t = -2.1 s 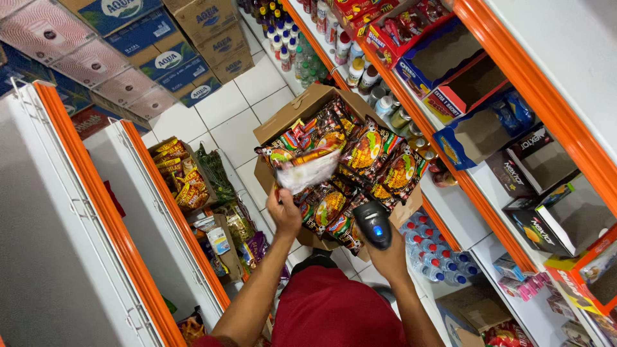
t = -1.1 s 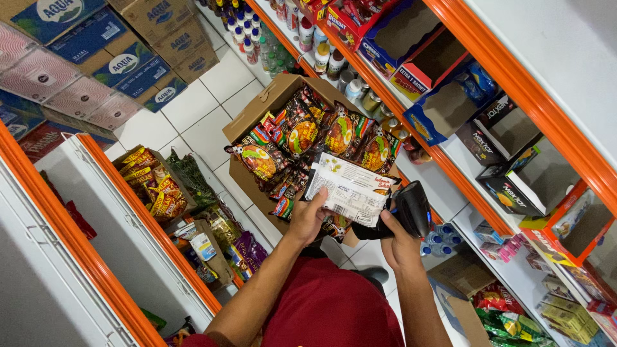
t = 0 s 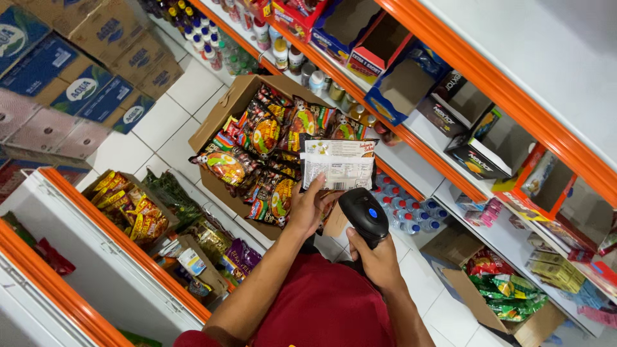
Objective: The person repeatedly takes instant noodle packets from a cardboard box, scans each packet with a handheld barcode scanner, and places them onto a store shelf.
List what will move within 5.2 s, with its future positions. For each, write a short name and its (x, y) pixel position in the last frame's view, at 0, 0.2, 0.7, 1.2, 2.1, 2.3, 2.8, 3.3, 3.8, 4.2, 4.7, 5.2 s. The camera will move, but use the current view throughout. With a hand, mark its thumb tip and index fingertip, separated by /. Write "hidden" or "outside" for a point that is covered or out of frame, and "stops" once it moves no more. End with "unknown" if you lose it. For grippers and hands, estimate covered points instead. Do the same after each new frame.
black handheld barcode scanner: (364, 214) (394, 215) (474, 248) (550, 297) outside outside outside outside outside outside outside (381, 236)
dark Indomie noodle packet: (338, 164) (351, 168) (438, 219) (500, 272) outside outside outside outside outside outside outside outside
left hand: (321, 176)/(330, 169) (335, 183)/(341, 176) (416, 259)/(435, 226) (463, 248)/(472, 240) (574, 298)/(577, 284) (616, 287)/(611, 270) outside outside outside outside (606, 269)/(611, 264) (347, 212)/(347, 206)
right hand: (349, 232)/(350, 238) (370, 226)/(370, 216) (424, 239)/(452, 229) (502, 292)/(523, 278) outside outside outside outside outside outside outside (376, 238)/(395, 212)

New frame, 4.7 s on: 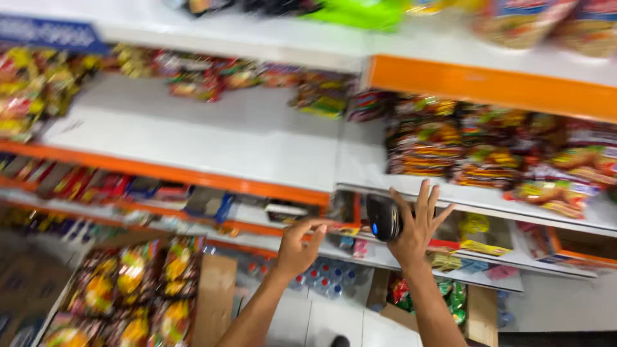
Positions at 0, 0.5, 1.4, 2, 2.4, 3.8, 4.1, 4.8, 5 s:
black handheld barcode scanner: (383, 218) (243, 301) (236, 288) (268, 273) (306, 280) (414, 279) (436, 287) (439, 288) (443, 291)
dark Indomie noodle packet: (173, 323) (178, 315) (189, 302) (225, 297) (271, 302) (364, 273) (377, 280) (379, 284) (368, 272)
left hand: (323, 228)/(330, 223) (200, 299)/(200, 294) (192, 310)/(170, 289) (220, 290)/(224, 282) (243, 302)/(249, 286) (351, 279)/(345, 259) (365, 291)/(356, 267) (365, 295)/(356, 266) (357, 285)/(348, 261)
right hand: (385, 212)/(394, 191) (243, 305)/(242, 274) (221, 303)/(221, 296) (246, 294)/(252, 279) (307, 291)/(289, 292) (395, 291)/(400, 281) (407, 304)/(419, 291) (413, 303)/(422, 291) (424, 300)/(421, 293)

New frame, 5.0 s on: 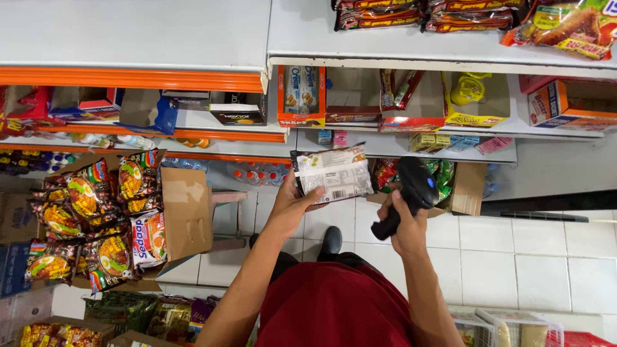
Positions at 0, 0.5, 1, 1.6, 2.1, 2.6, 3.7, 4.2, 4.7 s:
black handheld barcode scanner: (416, 183) (358, 208) (394, 183) (456, 146) (460, 159) (484, 71) (447, 45) (447, 52) (323, 165)
dark Indomie noodle packet: (333, 174) (317, 166) (330, 168) (410, 168) (456, 89) (513, 16) outside outside outside
left hand: (321, 189)/(312, 166) (312, 182)/(300, 162) (326, 190)/(309, 166) (387, 177)/(391, 144) (424, 115)/(420, 90) (421, 34)/outside (385, 38)/outside (385, 41)/outside (261, 181)/(260, 177)
right hand: (394, 195)/(392, 189) (347, 227)/(353, 218) (374, 199)/(378, 185) (442, 184)/(431, 156) (453, 156)/(481, 138) (491, 77)/(524, 40) (453, 66)/(488, 3) (453, 85)/(482, 19) (319, 176)/(322, 151)

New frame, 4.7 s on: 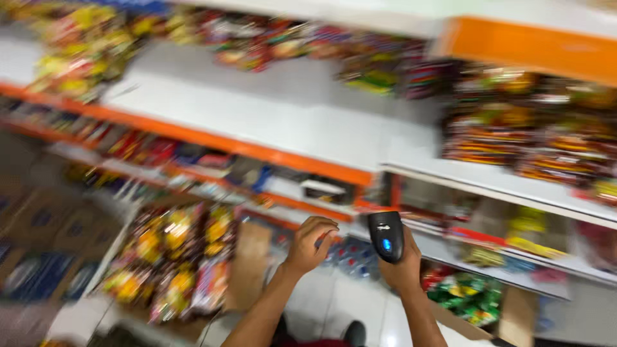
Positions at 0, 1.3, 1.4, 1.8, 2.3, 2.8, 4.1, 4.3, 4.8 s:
black handheld barcode scanner: (387, 235) (256, 257) (255, 256) (270, 228) (268, 215) (264, 226) (311, 215) stops
dark Indomie noodle packet: (179, 231) (179, 231) (179, 231) (185, 205) (179, 212) (190, 220) (230, 206) stops
left hand: (333, 233)/(333, 230) (217, 232)/(216, 229) (215, 232)/(215, 229) (202, 228)/(202, 230) (172, 241)/(169, 242) (183, 243)/(185, 246) (240, 230)/(224, 205) (241, 229)/(244, 211) (235, 232)/(244, 220)
right hand: (380, 244)/(389, 223) (253, 270)/(254, 250) (252, 269)/(253, 250) (265, 237)/(275, 212) (261, 226)/(267, 216) (256, 238)/(261, 232) (288, 230)/(298, 219) stops

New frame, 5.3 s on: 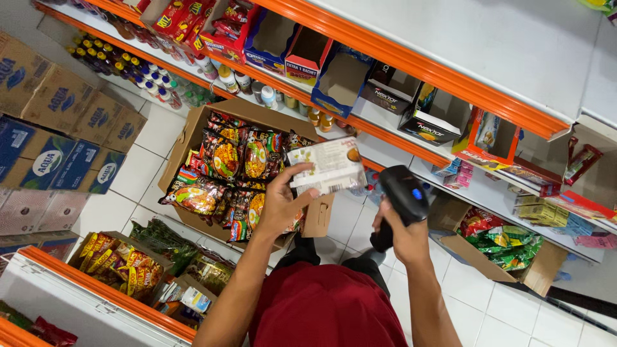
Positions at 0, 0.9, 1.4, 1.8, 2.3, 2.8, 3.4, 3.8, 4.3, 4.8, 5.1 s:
black handheld barcode scanner: (404, 194) (392, 201) (450, 232) (526, 248) outside outside outside outside outside (388, 203) (344, 212)
dark Indomie noodle packet: (327, 167) (336, 171) (427, 214) (485, 225) outside outside outside outside outside hidden hidden
left hand: (316, 194)/(312, 168) (328, 200)/(315, 177) (397, 229)/(406, 214) (458, 230)/(463, 197) outside outside outside outside outside (358, 229)/(356, 225) (311, 219)/(305, 214)
right hand: (385, 202)/(384, 197) (366, 213)/(369, 212) (459, 235)/(429, 206) (512, 254)/(503, 233) outside outside outside outside outside (382, 219)/(385, 211) (340, 225)/(343, 207)

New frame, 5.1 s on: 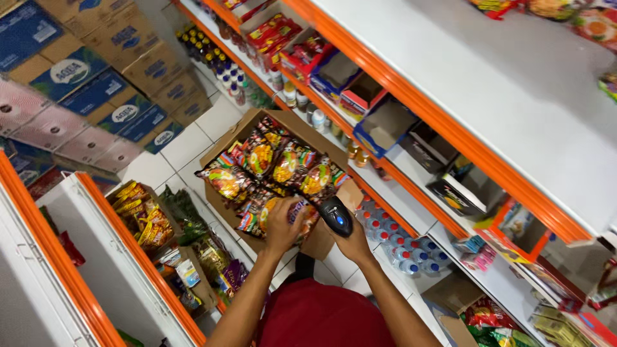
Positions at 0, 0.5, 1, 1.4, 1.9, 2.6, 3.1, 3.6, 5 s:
black handheld barcode scanner: (335, 216) (361, 216) (380, 201) (392, 200) (400, 202) (352, 220) (337, 226) (380, 225) outside
dark Indomie noodle packet: (319, 177) (323, 172) (325, 188) (325, 186) (325, 189) (314, 175) (314, 175) (358, 194) outside
left hand: (301, 207)/(298, 201) (316, 197)/(323, 176) (300, 180)/(312, 189) (322, 196)/(319, 171) (318, 206)/(313, 171) (309, 191)/(301, 164) (310, 193)/(302, 165) (343, 211)/(344, 189) outside
right hand: (326, 226)/(335, 212) (345, 222)/(347, 216) (355, 208)/(365, 197) (362, 206)/(374, 197) (366, 207)/(379, 199) (337, 235)/(343, 224) (325, 240)/(334, 222) (358, 229)/(374, 218) outside

